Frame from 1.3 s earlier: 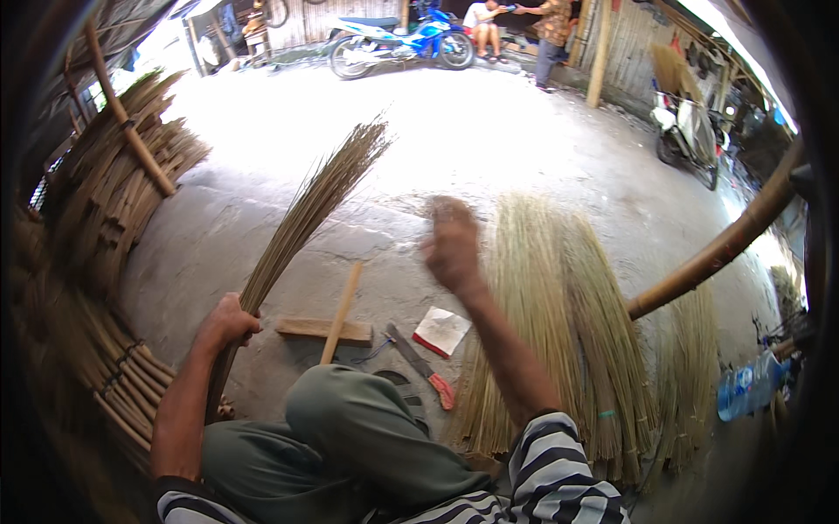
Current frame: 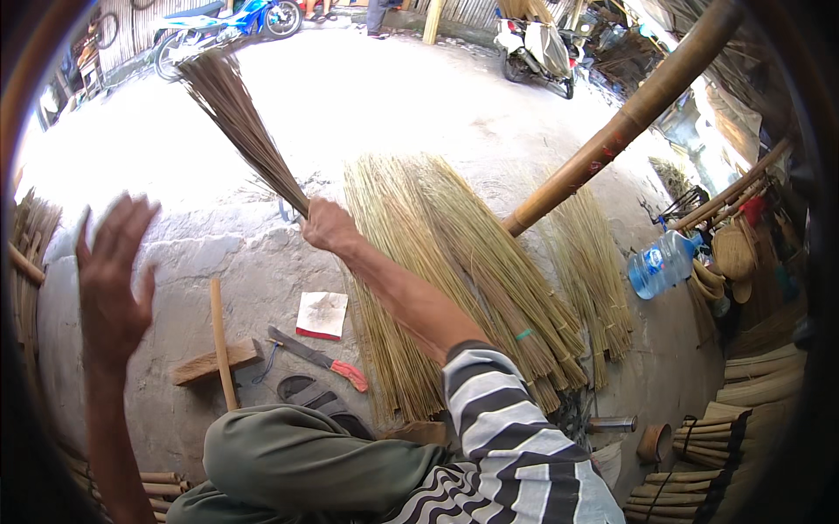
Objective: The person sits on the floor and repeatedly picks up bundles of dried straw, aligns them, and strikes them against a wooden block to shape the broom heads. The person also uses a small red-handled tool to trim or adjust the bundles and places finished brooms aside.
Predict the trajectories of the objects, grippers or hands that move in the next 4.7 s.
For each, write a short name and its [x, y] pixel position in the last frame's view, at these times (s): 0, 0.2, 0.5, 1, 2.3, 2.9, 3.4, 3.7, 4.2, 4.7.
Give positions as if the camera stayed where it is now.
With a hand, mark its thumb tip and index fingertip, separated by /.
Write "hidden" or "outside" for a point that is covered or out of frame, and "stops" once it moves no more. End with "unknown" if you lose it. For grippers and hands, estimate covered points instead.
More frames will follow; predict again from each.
bundle of brown dried straw: [312, 214] [378, 252] [384, 245] [296, 299] hidden [88, 446] [103, 471] [117, 469] [106, 457] [71, 421]
left hand: [142, 267]/[154, 215] [183, 351]/[182, 316] [187, 342]/[184, 310] [223, 329]/[217, 260] unknown
right hand: [306, 227]/[318, 223] [359, 246]/[362, 245] [370, 240]/[370, 243] [263, 294]/[262, 292] [470, 331]/[481, 330] [453, 349]/[451, 342] [406, 349]/[406, 339] [298, 312]/[300, 315] [186, 333]/[182, 295] [126, 428]/[112, 410]

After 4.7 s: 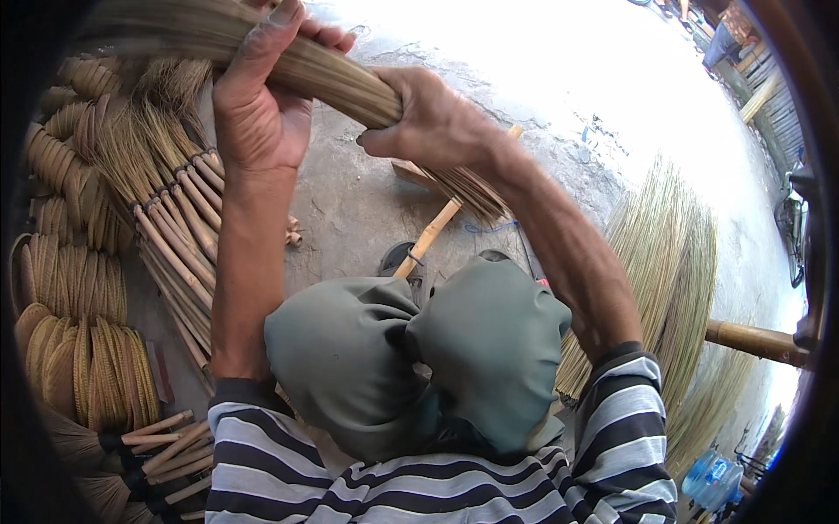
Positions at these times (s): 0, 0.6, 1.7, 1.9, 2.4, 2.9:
bundle of brown dried straw: [308, 68] [299, 76] [265, 81] [272, 66] [287, 38] [275, 65]
left hand: [290, 6]/[287, 2] [243, 7]/[234, 29] [168, 26]/[157, 62] outside/[170, 28] outside [209, 9]/[197, 35]
right hand: [372, 142]/[367, 115] [375, 157]/[358, 106] [611, 147]/[609, 130] [577, 163]/[578, 145] [584, 178]/[581, 168] [648, 218]/[643, 215]

